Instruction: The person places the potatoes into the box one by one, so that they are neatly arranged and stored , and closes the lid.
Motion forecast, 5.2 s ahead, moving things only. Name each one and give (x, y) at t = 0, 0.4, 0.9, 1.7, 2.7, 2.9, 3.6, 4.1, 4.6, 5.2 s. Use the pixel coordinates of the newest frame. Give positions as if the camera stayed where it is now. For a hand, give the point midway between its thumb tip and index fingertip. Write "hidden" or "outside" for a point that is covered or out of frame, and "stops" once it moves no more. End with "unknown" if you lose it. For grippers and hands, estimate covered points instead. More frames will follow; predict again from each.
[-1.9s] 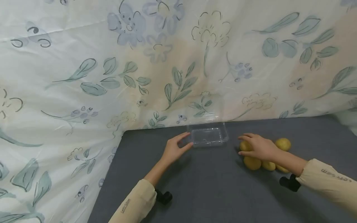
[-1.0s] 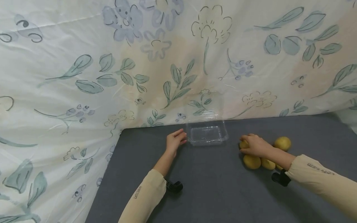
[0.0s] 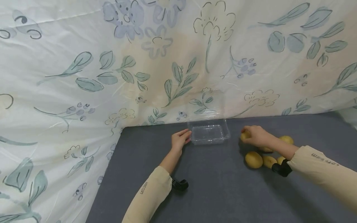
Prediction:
small round yellow potato: (245, 136) (245, 133) (229, 126) (206, 127) (196, 126) stops
right hand: (244, 138) (243, 134) (227, 127) (204, 128) (196, 125) (196, 125) (198, 127) (203, 140) (222, 145) (241, 155)

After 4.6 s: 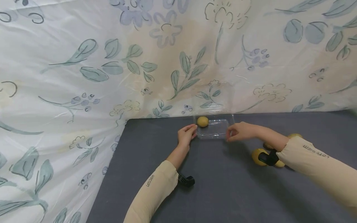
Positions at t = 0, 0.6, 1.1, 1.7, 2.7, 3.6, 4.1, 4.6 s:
large round yellow potato: (259, 157) (259, 157) (259, 157) (259, 157) (258, 152) (239, 142) (225, 134) (213, 126)
right hand: (229, 141) (249, 152) (256, 160) (257, 161) (255, 157) (237, 147) (223, 139) (210, 129)

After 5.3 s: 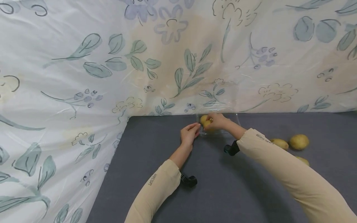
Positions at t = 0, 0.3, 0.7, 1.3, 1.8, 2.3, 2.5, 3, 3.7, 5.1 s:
right hand: (207, 125) (208, 126) (206, 126) (206, 125) (207, 127) (210, 137) (212, 139) (222, 141) (250, 142) (273, 146)

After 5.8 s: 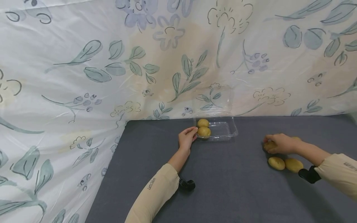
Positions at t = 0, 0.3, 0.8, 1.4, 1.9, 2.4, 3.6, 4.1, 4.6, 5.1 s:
oblong brownish potato: (270, 146) (269, 146) (266, 140) (241, 126) (224, 124) (218, 122) (213, 122) stops
right hand: (267, 148) (267, 148) (263, 143) (238, 128) (222, 126) (218, 124) (213, 123) (211, 120) (213, 125) (220, 132)

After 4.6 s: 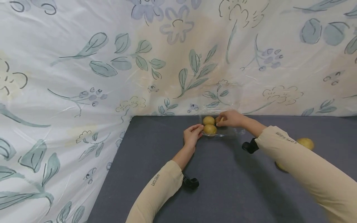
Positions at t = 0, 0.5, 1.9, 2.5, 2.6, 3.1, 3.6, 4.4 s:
right hand: (219, 123) (227, 131) (253, 150) (263, 155) (265, 155) (274, 163) (281, 167) (278, 164)

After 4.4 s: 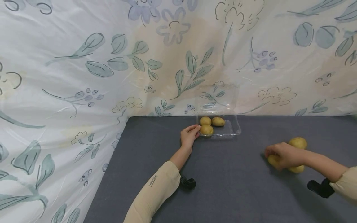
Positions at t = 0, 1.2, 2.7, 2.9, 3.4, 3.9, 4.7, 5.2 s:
oval pale yellow potato: (274, 160) (243, 141) (219, 128) stops
right hand: (272, 164) (242, 144) (217, 128) (217, 128) (217, 129) (217, 128) (219, 126) (221, 134)

